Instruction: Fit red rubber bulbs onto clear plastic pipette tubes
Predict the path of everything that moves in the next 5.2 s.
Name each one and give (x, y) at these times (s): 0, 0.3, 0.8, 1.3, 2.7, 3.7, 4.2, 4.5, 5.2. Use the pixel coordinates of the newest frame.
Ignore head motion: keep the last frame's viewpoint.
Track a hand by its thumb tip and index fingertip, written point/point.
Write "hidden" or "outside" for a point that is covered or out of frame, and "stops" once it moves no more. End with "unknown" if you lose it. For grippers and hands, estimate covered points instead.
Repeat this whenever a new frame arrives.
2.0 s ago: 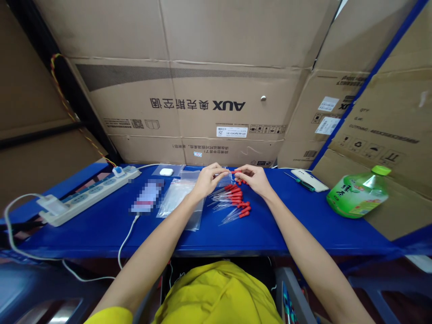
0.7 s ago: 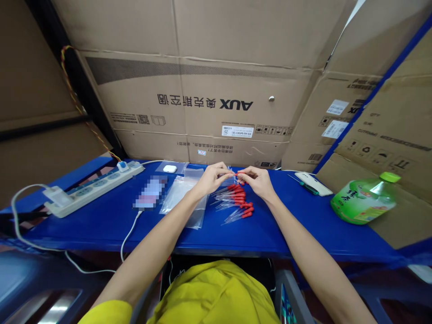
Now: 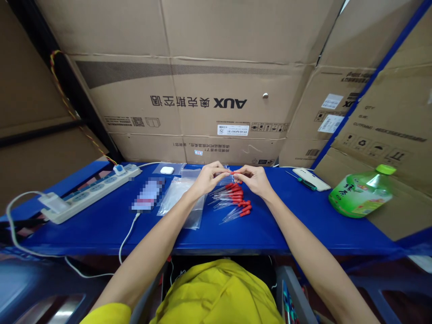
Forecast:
red rubber bulb: (236, 174) (236, 174) (236, 171) (236, 173) (233, 178) (228, 184) stops
left hand: (230, 174)/(232, 174) (231, 175)/(233, 176) (232, 173)/(233, 171) (232, 174)/(233, 173) (227, 180)/(226, 182) (221, 185)/(225, 185) (221, 185)/(222, 186) (221, 180)/(222, 180) (221, 175)/(222, 175)
right hand: (234, 176)/(234, 177) (234, 177)/(234, 177) (235, 174)/(234, 171) (235, 175)/(236, 174) (235, 175)/(233, 175) (236, 182)/(235, 181) (236, 180)/(236, 182) (244, 173)/(244, 176) (267, 173)/(261, 170)

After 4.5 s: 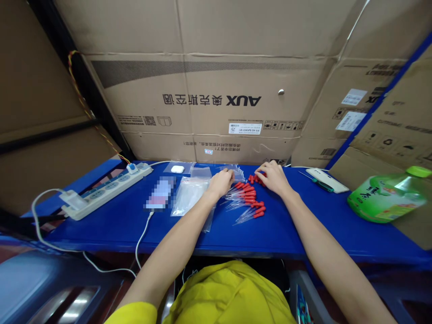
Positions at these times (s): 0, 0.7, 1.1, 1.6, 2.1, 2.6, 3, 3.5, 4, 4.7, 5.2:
red rubber bulb: hidden hidden (282, 179) (274, 165) (248, 170) (249, 170) (249, 171) (252, 169) (251, 172) stops
left hand: (233, 179)/(233, 179) (233, 174)/(234, 174) (236, 173)/(236, 178) (241, 173)/(240, 178) (244, 171)/(245, 176) (244, 172)/(245, 174) (244, 173)/(246, 173) (244, 171)/(246, 170) (245, 173)/(247, 173) stops
right hand: (256, 172)/(256, 175) (280, 173)/(274, 170) (280, 184)/(275, 178) (269, 169)/(269, 168) (248, 173)/(248, 171) (249, 174)/(249, 171) (248, 174)/(247, 172) (250, 173)/(249, 169) (249, 173)/(250, 172) (248, 175)/(248, 176) (249, 178)/(247, 176)

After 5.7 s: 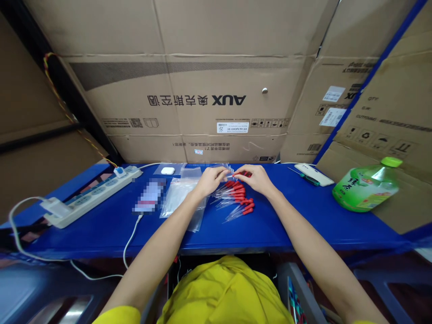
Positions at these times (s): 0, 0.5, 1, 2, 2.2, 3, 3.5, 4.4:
red rubber bulb: (236, 176) (232, 183) (232, 183) hidden hidden hidden hidden hidden
red rubber bulb: hidden hidden (262, 167) (258, 172) (257, 172) (240, 169) stops
left hand: (228, 172)/(230, 177) (223, 182)/(224, 182) (222, 182)/(225, 183) (231, 180)/(236, 180) (232, 178)/(234, 178) (231, 173)/(230, 175) (230, 168)/(231, 175) (234, 172)/(235, 177)
right hand: (234, 176)/(234, 176) (236, 175)/(237, 179) (260, 166)/(258, 168) (256, 174)/(253, 172) (256, 175)/(253, 173) (243, 168)/(239, 169) (237, 170)/(240, 168) (236, 171)/(237, 170)

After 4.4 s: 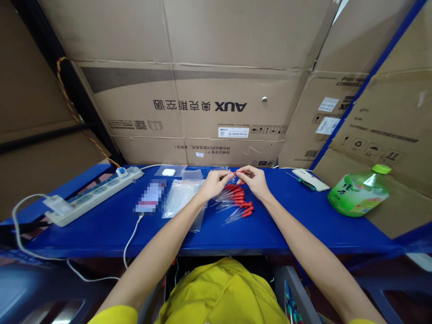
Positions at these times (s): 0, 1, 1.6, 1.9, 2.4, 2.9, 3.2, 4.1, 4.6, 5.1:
left hand: (235, 175)/(235, 180) (231, 174)/(234, 173) (231, 175)/(235, 175) (232, 176)/(235, 176) (233, 176)/(237, 176) (231, 174)/(234, 172) (232, 174)/(234, 174) (233, 178)/(236, 178) (232, 176)/(233, 181) (222, 161)/(229, 165)

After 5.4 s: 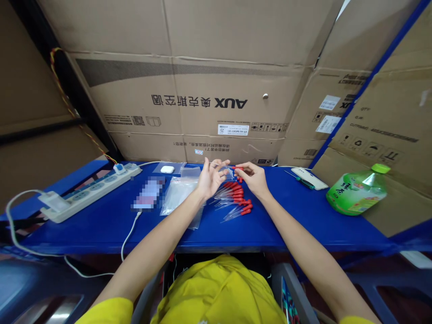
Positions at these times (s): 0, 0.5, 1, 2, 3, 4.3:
clear plastic pipette tube: (228, 167) (223, 169) (223, 170) (223, 170) (225, 178) hidden
left hand: (208, 153)/(220, 166) (207, 157)/(210, 168) (207, 155)/(210, 168) (209, 157)/(213, 169) (210, 164)/(218, 166) (220, 183)/(221, 185)
right hand: (235, 171)/(236, 169) (230, 176)/(230, 172) (231, 175)/(231, 175) (231, 175)/(231, 174) (238, 172)/(238, 173) (265, 168)/(263, 168)

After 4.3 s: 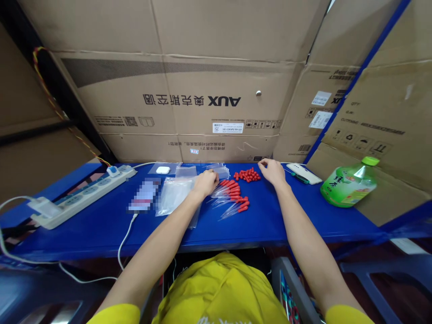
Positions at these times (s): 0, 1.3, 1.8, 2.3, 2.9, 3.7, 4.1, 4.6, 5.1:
red rubber bulb: (261, 164) (249, 162) (236, 166) (234, 166) (235, 166) (233, 169) (234, 165) (237, 166) (230, 166)
left hand: (216, 182)/(217, 184) (220, 171)/(223, 173) (227, 168)/(228, 174) (228, 167)/(232, 169) (228, 167)/(231, 169) (228, 170)/(232, 169) (227, 166)/(229, 165) (204, 150)/(216, 162) (198, 149)/(207, 164)
right hand: (260, 165)/(258, 165) (250, 162)/(248, 163) (233, 169)/(234, 167) (233, 167)/(234, 167) (233, 167)/(234, 167) (231, 170)/(232, 169) (233, 167)/(234, 166) (233, 168)/(233, 166) (230, 169)/(229, 167)

